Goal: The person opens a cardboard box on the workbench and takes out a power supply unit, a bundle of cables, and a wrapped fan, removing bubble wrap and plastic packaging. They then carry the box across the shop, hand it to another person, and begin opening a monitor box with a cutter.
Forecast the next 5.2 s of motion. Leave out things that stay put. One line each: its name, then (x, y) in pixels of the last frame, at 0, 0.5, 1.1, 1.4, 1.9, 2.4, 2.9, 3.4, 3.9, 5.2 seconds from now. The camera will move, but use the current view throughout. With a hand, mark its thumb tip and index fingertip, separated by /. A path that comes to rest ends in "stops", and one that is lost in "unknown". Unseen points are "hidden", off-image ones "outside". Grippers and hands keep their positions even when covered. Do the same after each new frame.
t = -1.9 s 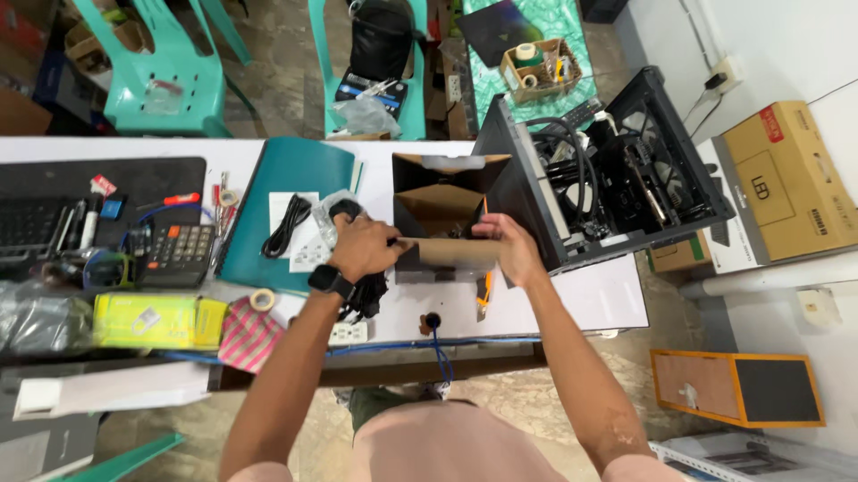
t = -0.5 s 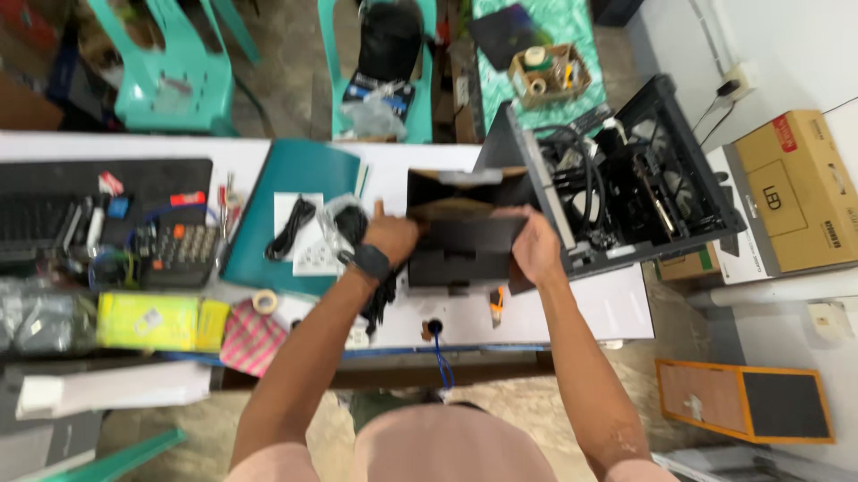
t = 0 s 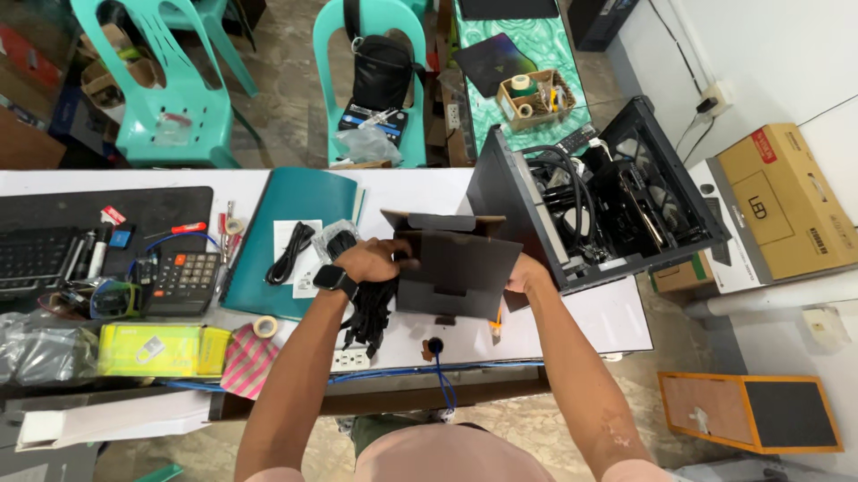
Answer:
black and orange cardboard box: (453, 265) (454, 258) (455, 255) (457, 252) (457, 239) (459, 243) (457, 245) (458, 246) (460, 252) (464, 247)
left hand: (413, 262)/(407, 253) (397, 261)/(407, 250) (419, 318)/(405, 274) (409, 323)/(408, 269) (411, 263)/(397, 266) (415, 300)/(415, 259) (430, 279)/(419, 251) (450, 303)/(435, 267) (436, 256)/(433, 241) (442, 297)/(441, 291)
right hand: (470, 254)/(461, 256) (488, 257)/(479, 242) (487, 260)/(494, 257) (484, 254)/(488, 245) (501, 207)/(487, 223) (480, 287)/(468, 256) (458, 296)/(455, 266) (469, 303)/(463, 261) (451, 241)/(465, 246) (453, 287)/(460, 280)

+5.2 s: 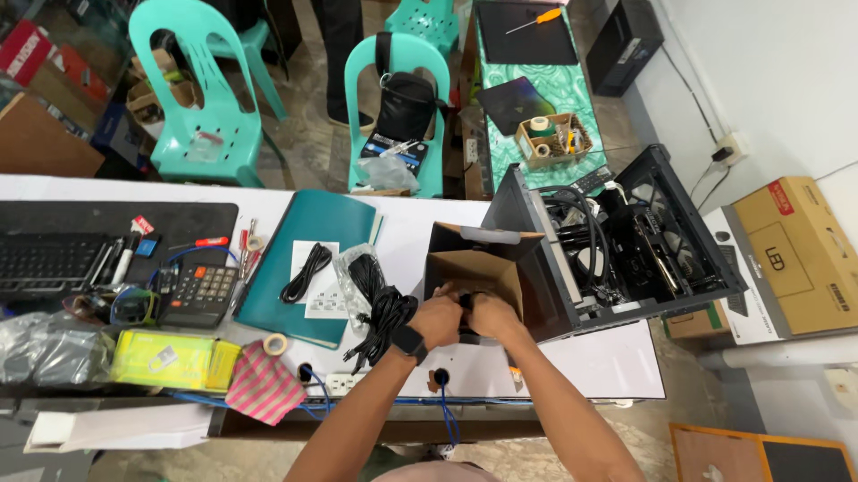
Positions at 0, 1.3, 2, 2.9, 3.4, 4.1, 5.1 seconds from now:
black and orange cardboard box: (476, 278) (472, 276) (472, 286) (471, 287) (471, 285) (461, 278) (445, 248)
left hand: (451, 327)/(451, 321) (454, 326)/(460, 314) (453, 252)/(466, 206) (451, 326)/(456, 288) (449, 312)/(453, 279) (434, 313)/(442, 266) (436, 287)/(416, 255)
right hand: (463, 318)/(470, 311) (488, 307)/(495, 286) (465, 344)/(481, 310) (472, 329)/(473, 321) (477, 335)/(486, 332) (484, 325)/(497, 308) (462, 306)/(470, 277)

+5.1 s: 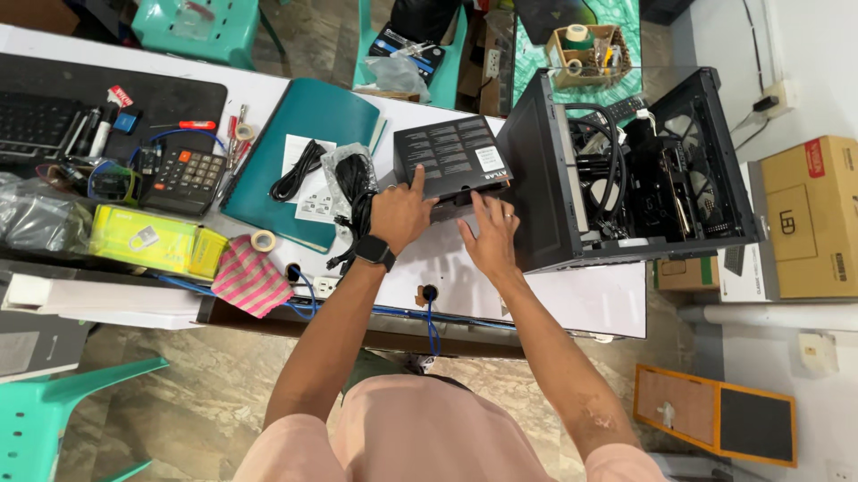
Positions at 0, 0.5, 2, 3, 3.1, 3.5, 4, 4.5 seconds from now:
left hand: (435, 203)/(418, 165) (428, 206)/(410, 165) (432, 221)/(431, 175) (442, 211)/(429, 173) stops
right hand: (460, 226)/(472, 196) (456, 211)/(464, 201) (461, 218)/(452, 204) (453, 216)/(448, 203) (452, 215)/(450, 202) (450, 216)/(456, 189) (450, 217)/(459, 192) (450, 215)/(455, 201)

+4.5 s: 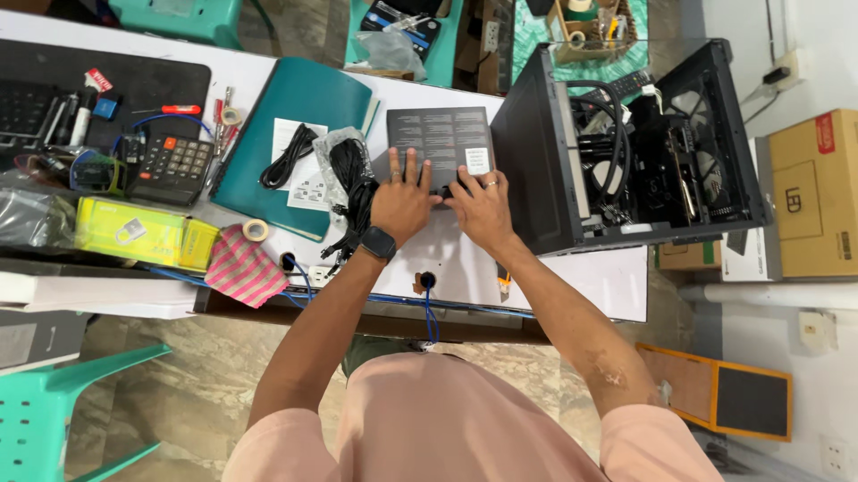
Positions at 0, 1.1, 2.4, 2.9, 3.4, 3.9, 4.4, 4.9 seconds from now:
black and orange cardboard box: (437, 150) (398, 179) stops
black power supply with cable bundle: (346, 163) (356, 164) (433, 112) (449, 131) (444, 129) (445, 128) (445, 127) (441, 138)
bubble wrap bag: (335, 154) (346, 159) (436, 109) (451, 127) (448, 129) (447, 129) (450, 129) (445, 148)
left hand: (439, 196)/(427, 159) (349, 210)/(340, 176) (392, 106)/(396, 103) (426, 99)/(406, 77) (470, 131)/(482, 114) (472, 131)/(482, 116) (476, 126)/(482, 112) (470, 113)/(474, 106)
right hand: (447, 201)/(452, 186) (344, 189)/(379, 153) (490, 161)/(502, 129) (481, 196)/(484, 178) (446, 173)/(464, 161) (468, 167)/(462, 171) (440, 168)/(449, 173) (432, 226)/(445, 232)

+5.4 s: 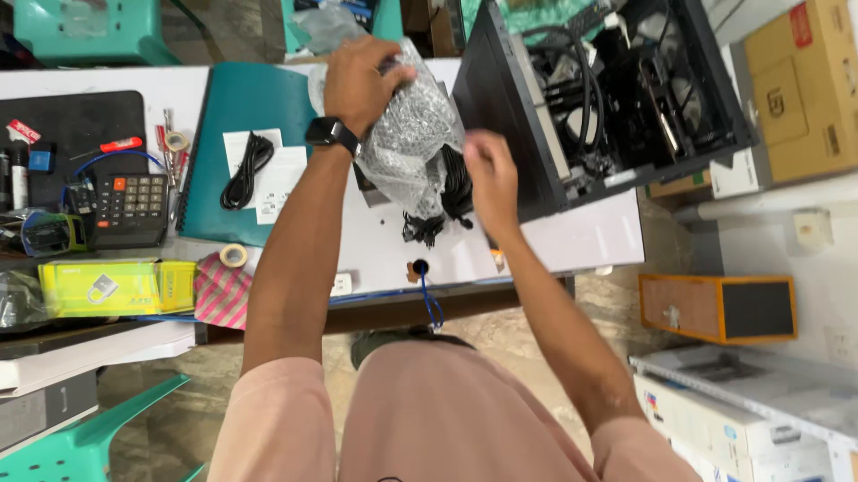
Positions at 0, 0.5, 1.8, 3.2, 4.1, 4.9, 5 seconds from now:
black power supply with cable bundle: (402, 118) (401, 119) (406, 122) (384, 107) (390, 139) stops
bubble wrap bag: (405, 127) (401, 125) (405, 117) (327, 78) (350, 142) (353, 151) (352, 150)
left hand: (409, 66)/(398, 47) (341, 81)/(335, 71) (374, 41)/(369, 48) (308, 109)/(319, 78) (316, 135)/(324, 90) (319, 78)/(339, 101) (317, 80)/(339, 99)
right hand: (465, 147)/(466, 137) (458, 155)/(468, 140) (430, 167)/(472, 131) (434, 122)/(438, 132) (434, 142)/(435, 140) (398, 176)/(422, 107) (401, 177)/(422, 109)

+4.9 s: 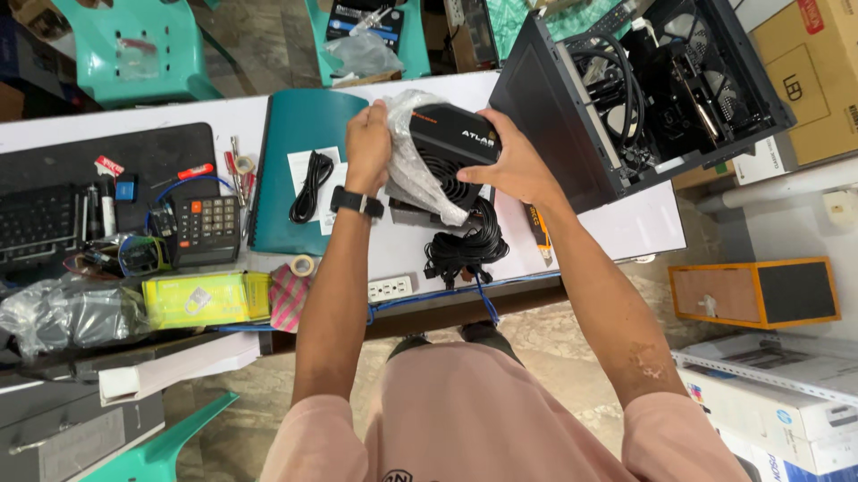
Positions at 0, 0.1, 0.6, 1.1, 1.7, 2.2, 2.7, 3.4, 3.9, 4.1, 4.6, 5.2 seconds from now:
black power supply with cable bundle: (449, 151) (450, 151) (487, 142) (458, 146) stops
bubble wrap bag: (409, 161) (407, 160) (353, 159) (347, 175) (419, 159) (564, 159) (798, 233) (816, 162) (789, 36) (766, 21) (784, 76) (599, 244)
left hand: (379, 97)/(395, 116) (375, 99)/(393, 115) (279, 158)/(300, 146) (253, 165)/(285, 154) (343, 125)/(356, 126) (566, 180)/(575, 163) (822, 276)/(831, 206) (816, 138)/(801, 145) (825, 46)/(808, 23) (821, 47)/(798, 32) (807, 119)/(788, 104) (610, 340)/(600, 325)
right hand: (460, 179)/(477, 116) (464, 180)/(477, 117) (533, 146)/(535, 117) (502, 133)/(486, 138) (507, 148)/(515, 123) (566, 166)/(561, 175) (804, 234)/(808, 217) outside/(835, 154) (809, 30)/(800, 15) (787, 8)/outside (798, 68)/(785, 29) (607, 227)/(583, 223)

